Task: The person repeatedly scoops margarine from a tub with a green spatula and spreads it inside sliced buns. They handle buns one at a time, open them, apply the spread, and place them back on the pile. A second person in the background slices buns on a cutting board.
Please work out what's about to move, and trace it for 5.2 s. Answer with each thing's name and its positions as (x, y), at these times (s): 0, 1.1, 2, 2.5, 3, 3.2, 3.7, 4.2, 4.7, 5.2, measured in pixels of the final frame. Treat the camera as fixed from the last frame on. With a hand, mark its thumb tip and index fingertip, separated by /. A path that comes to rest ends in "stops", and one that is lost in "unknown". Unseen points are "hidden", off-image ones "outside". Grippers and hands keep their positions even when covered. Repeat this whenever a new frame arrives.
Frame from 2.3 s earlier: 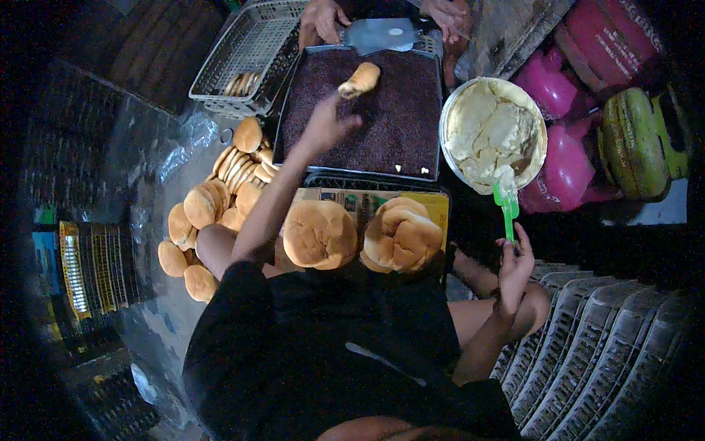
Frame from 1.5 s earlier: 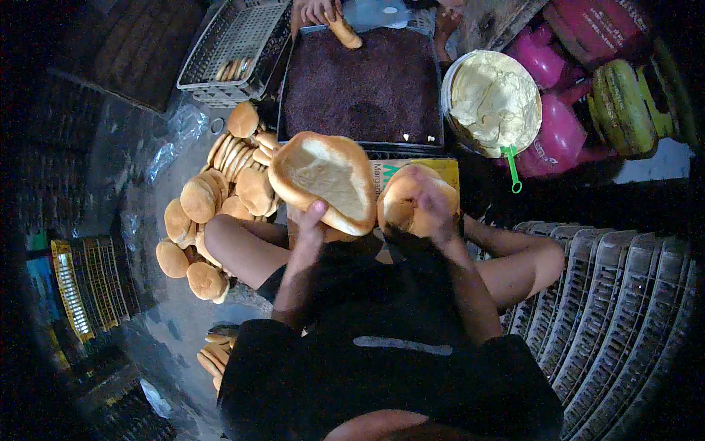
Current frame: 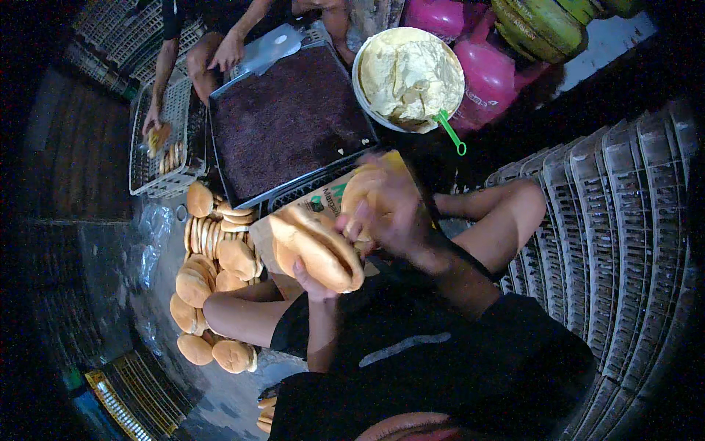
green spatula: (449, 129) (426, 154) (431, 130) (278, 203) (282, 228) (291, 255) (330, 203) (256, 168) (286, 222) (295, 210)
sliced golden bun: (316, 249) (299, 268) (299, 256) (249, 195) (232, 217) (216, 223) (226, 209) (257, 215) (253, 201) (255, 207)
left hand: (286, 266)/(316, 220) (253, 272)/(288, 222) (248, 260)/(272, 220) (192, 219)/(208, 167) (157, 253)/(175, 181) (144, 260)/(157, 196) (157, 238)/(174, 181) (190, 215)/(228, 178) (191, 191)/(222, 168) (217, 234)/(223, 192)
right hand: (366, 199)/(367, 172) (425, 166)/(424, 160) (432, 150)/(433, 139) (312, 238)/(293, 212) (309, 269)/(293, 249) (326, 278)/(310, 263) (388, 241)/(367, 221) (344, 181)/(301, 155) (372, 229)/(325, 216) (363, 229)/(330, 211)

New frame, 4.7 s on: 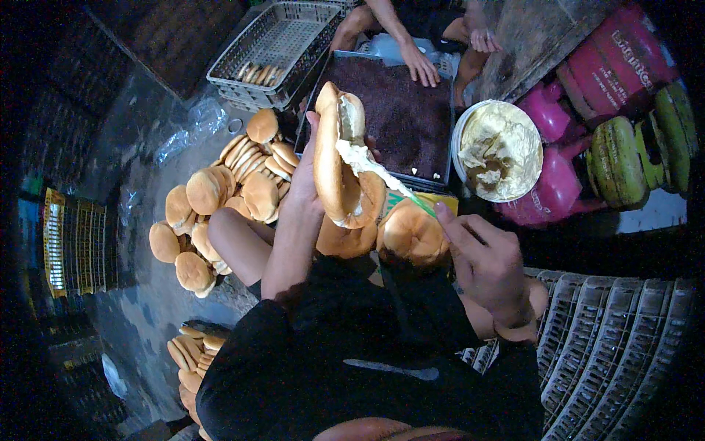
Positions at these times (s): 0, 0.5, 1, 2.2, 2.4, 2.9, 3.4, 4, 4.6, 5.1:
green spatula: (399, 189) (408, 185) (408, 214) (504, 205) (502, 204) (509, 194) (500, 180) (491, 188) stops
sliced golden bun: (344, 157) (343, 163) (329, 148) (359, 134) (355, 132) (385, 78) stops
left hand: (320, 108)/(353, 113) (323, 156)/(343, 131) (317, 151)/(335, 117) (367, 142)/(367, 128) (364, 128)/(367, 120) (315, 125)/(307, 110) (214, 262)/(210, 256) (147, 255)/(133, 255) (169, 356)/(165, 357) (82, 300)/(85, 299)
right hand: (454, 236)/(438, 203) (444, 232)/(438, 202) (461, 245)/(453, 222) (514, 235)/(516, 222) (512, 234)/(514, 220) (510, 218)/(512, 210) (500, 187)/(504, 186) (446, 90)/(448, 69) unknown

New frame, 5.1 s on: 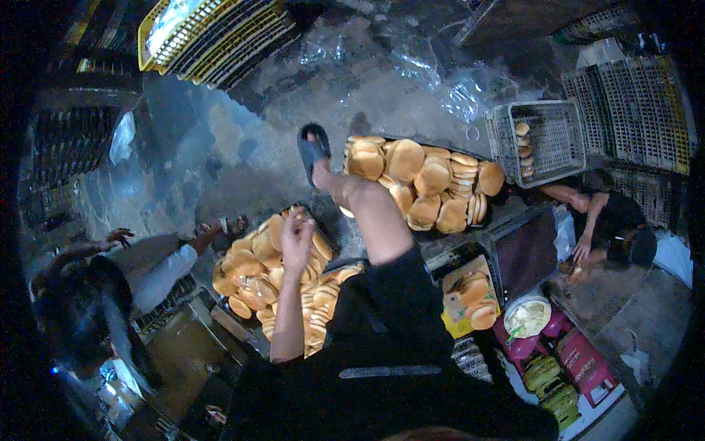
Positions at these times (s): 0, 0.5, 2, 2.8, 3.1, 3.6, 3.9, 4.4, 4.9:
left hand: (310, 223)/(302, 212) (184, 98)/(193, 109) (110, 133)/(111, 137) (118, 55)/(120, 56) (135, 21)/(137, 21) outside outside outside outside
right hand: (462, 359)/(468, 360) (421, 138)/(429, 143) (136, 44)/(139, 42) (165, 24)/(169, 23) (194, 10)/(198, 10) outside outside outside outside

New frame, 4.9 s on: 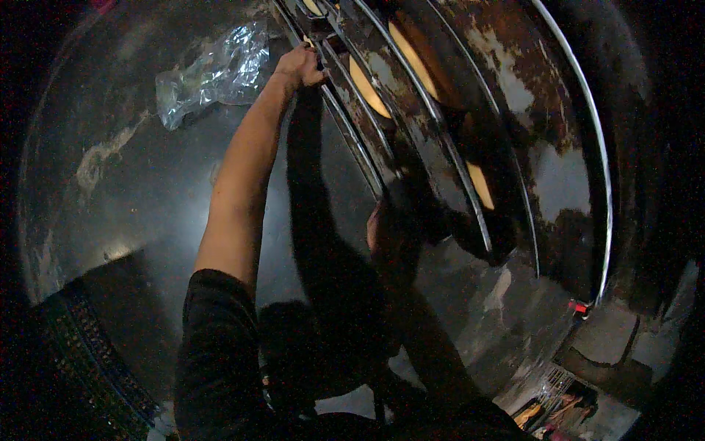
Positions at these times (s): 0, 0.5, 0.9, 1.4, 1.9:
stack of metal baking trays with buns: (485, 127) (478, 123) (482, 132) (539, 270) (495, 411)
left hand: (321, 72)/(313, 61) (329, 70)/(319, 59) (323, 94)/(317, 79) (325, 213)/(319, 193) (265, 261)/(255, 241)
right hand: (377, 205)/(388, 200) (389, 205)/(396, 207) (389, 209)/(393, 211) (353, 256)/(353, 259) (338, 315)/(337, 314)

